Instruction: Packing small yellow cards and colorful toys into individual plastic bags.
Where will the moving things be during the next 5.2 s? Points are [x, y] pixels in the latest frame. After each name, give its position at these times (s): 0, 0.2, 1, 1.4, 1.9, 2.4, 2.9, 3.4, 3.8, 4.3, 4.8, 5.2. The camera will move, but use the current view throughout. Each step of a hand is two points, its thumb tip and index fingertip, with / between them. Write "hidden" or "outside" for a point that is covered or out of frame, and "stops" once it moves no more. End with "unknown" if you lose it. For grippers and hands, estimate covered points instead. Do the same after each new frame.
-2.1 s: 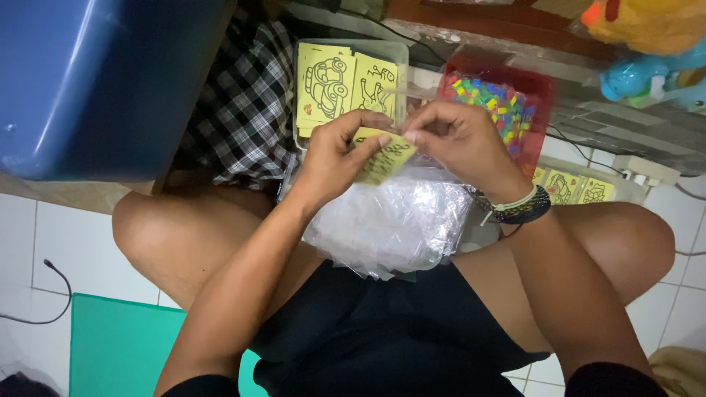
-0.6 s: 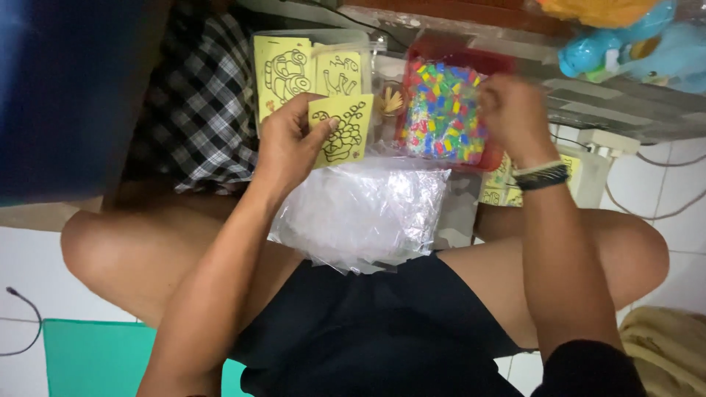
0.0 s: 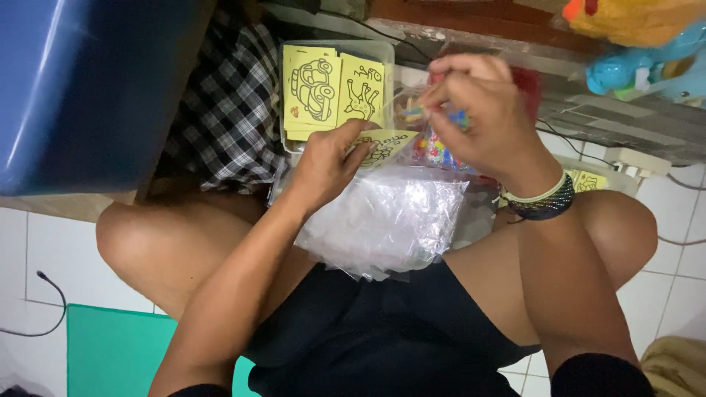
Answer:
yellow flower card in clear bag: [382, 147] [380, 148] [382, 150] [359, 118] [355, 117] [356, 120] [374, 130] [382, 142] [380, 144] [380, 147] [379, 152] [369, 139]
strip of colorful pieces: [417, 112] [416, 120] [391, 132] [375, 129] [368, 130] [370, 133] [371, 144] [385, 156] [389, 161] [391, 167] [392, 173] [381, 156]
thin wooden stick: hidden hidden hidden hidden hidden hidden [434, 95] [398, 119] hidden hidden hidden hidden
left hand: [367, 149]/[370, 130] [367, 148]/[370, 128] [371, 145]/[376, 132] [346, 115]/[346, 96] [339, 112]/[340, 97] [342, 115]/[342, 99] [358, 127]/[361, 113] [369, 139]/[372, 126] [368, 135]/[369, 121] [369, 132]/[369, 114] [370, 133]/[375, 102] [359, 126]/[364, 101]
right hand: [433, 113]/[432, 110] [425, 124]/[421, 111] [403, 128]/[400, 116] [446, 110]/[433, 99] [434, 125]/[422, 118] [422, 110]/[422, 110] [457, 91]/[476, 87] [407, 116]/[408, 103] [409, 118]/[436, 48] [399, 123]/[405, 132] [421, 91]/[418, 109] [401, 132]/[402, 101]

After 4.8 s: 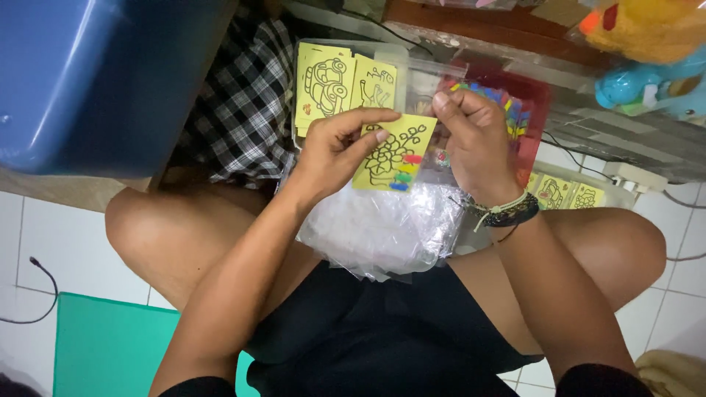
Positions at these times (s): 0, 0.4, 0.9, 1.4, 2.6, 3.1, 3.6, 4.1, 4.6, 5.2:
yellow flower card in clear bag: [393, 152] [383, 139] [385, 142] [391, 137] [569, 244] [528, 236] hidden hidden hidden hidden
strip of colorful pieces: [405, 173] [393, 156] [397, 155] [408, 154] [567, 259] hidden hidden hidden hidden hidden
left hand: [384, 133]/[392, 102] [373, 126]/[380, 101] [371, 124]/[371, 122] [372, 127]/[369, 122] [348, 200]/[362, 180] [363, 210]/[372, 182] [369, 201]/[378, 183] [372, 274]/[392, 219] [343, 238]/[340, 238] [344, 217]/[347, 216]
right hand: [437, 94]/[433, 112] [414, 134]/[416, 103] [419, 119]/[422, 121] [418, 120]/[426, 114] [581, 251]/[587, 250] [524, 244]/[538, 233] [554, 237]/[561, 233] [576, 93]/[594, 81] [467, 118]/[459, 97] [456, 127]/[453, 112]

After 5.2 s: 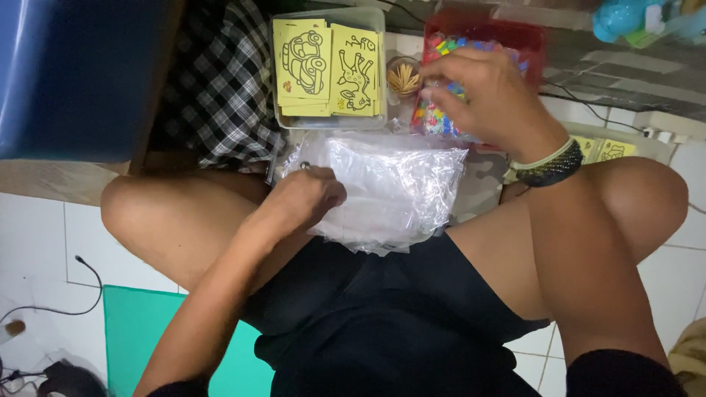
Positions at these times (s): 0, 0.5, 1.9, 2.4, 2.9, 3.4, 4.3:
yellow deer card: [355, 71] [355, 71] [355, 71] [355, 71] [355, 71] [340, 64] [436, 2]
clear plastic bag: [336, 198] [335, 155] [357, 99] [363, 96] [273, 30] [252, 18] [373, 91]
left hand: [333, 202]/[336, 200] [310, 134]/[313, 134] [355, 124]/[346, 99] [353, 128]/[344, 98] [273, 61]/[262, 48] [260, 59]/[255, 41] [342, 116]/[340, 98]
right hand: [428, 97]/[424, 80] [374, 178]/[370, 175] [361, 117]/[371, 63] [368, 122]/[366, 114] [362, 85]/[351, 69] [346, 90]/[347, 91] outside

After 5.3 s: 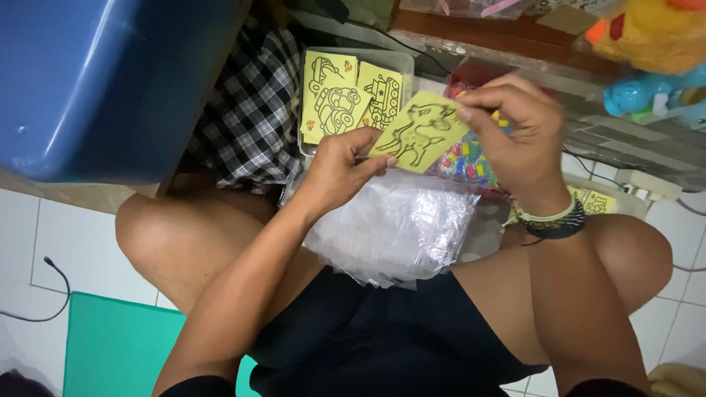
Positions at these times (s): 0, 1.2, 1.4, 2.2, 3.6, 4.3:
yellow deer card: [421, 132] [363, 138] [357, 136] [382, 151] [389, 158] [403, 160]
clear plastic bag: [406, 149] [363, 121] [357, 121] [385, 139] [394, 140] [407, 141]
strip of colorful pieces: hidden hidden hidden [500, 99] [398, 129] [404, 171]
left hand: [390, 162]/[391, 146] [354, 119]/[355, 107] [346, 118]/[350, 103] [375, 137]/[379, 120] [388, 146]/[391, 123] [377, 139]/[367, 85]
right hand: [455, 110]/[460, 103] [481, 158]/[494, 139] [475, 177]/[502, 137] [518, 108]/[528, 96] [426, 136]/[463, 61] [443, 114]/[437, 111]

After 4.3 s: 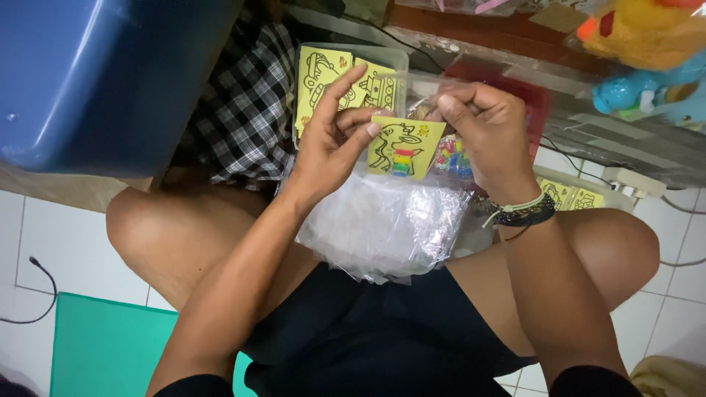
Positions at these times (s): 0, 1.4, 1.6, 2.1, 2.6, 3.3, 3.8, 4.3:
yellow deer card: [404, 148] [394, 140] [388, 129] [543, 95] [635, 270] [490, 234] hidden hidden
clear plastic bag: [406, 132] [394, 138] [388, 129] [543, 95] [635, 270] [490, 234] hidden hidden
strip of colorful pieces: [403, 162] [396, 157] [392, 148] [549, 125] [628, 279] hidden hidden hidden
left hand: [376, 130]/[366, 75] [362, 119]/[359, 113] [362, 118]/[357, 115] [382, 176]/[389, 163] [347, 205]/[353, 198] [367, 213]/[369, 193] [389, 294]/[410, 249] [346, 281]/[361, 248]
right hand: [442, 105]/[436, 102] [422, 122]/[428, 97] [420, 123]/[425, 104] [608, 107]/[633, 94] [650, 286]/[658, 285] [504, 243]/[508, 238] [555, 240]/[561, 234] [633, 127]/[632, 111]

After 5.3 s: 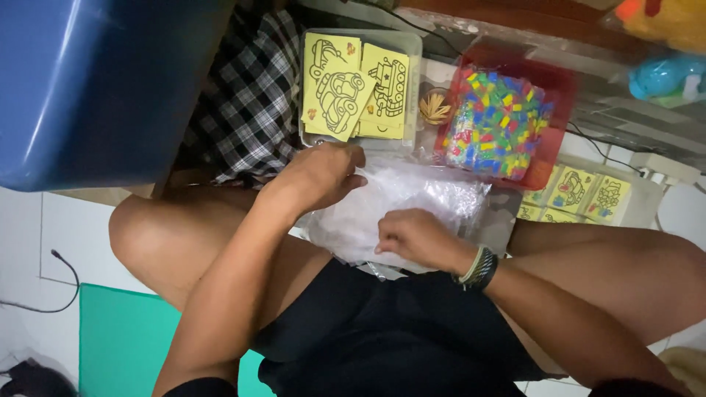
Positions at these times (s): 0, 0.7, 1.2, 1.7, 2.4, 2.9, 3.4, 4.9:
clear plastic bag: [370, 198] [406, 174] [410, 149] [450, 115] [410, 133] [403, 103] [304, 32] [412, 131]
yellow car card: [338, 104] [338, 104] [338, 104] [338, 104] [338, 104] [338, 104] [336, 100] [452, 82]
left hand: [357, 179]/[360, 167] [405, 205]/[411, 152] [386, 134]/[384, 129] [377, 143]/[361, 87] [399, 151]/[401, 132] [373, 127]/[373, 125] [301, 70]/[294, 56] [395, 142]/[400, 129]
right hand: [378, 248]/[387, 246] [427, 180]/[421, 186] [426, 177]/[421, 100] [486, 97]/[486, 91] [421, 159]/[425, 125] [434, 123]/[436, 96] [356, 114]/[367, 56] [499, 73]/[496, 44]

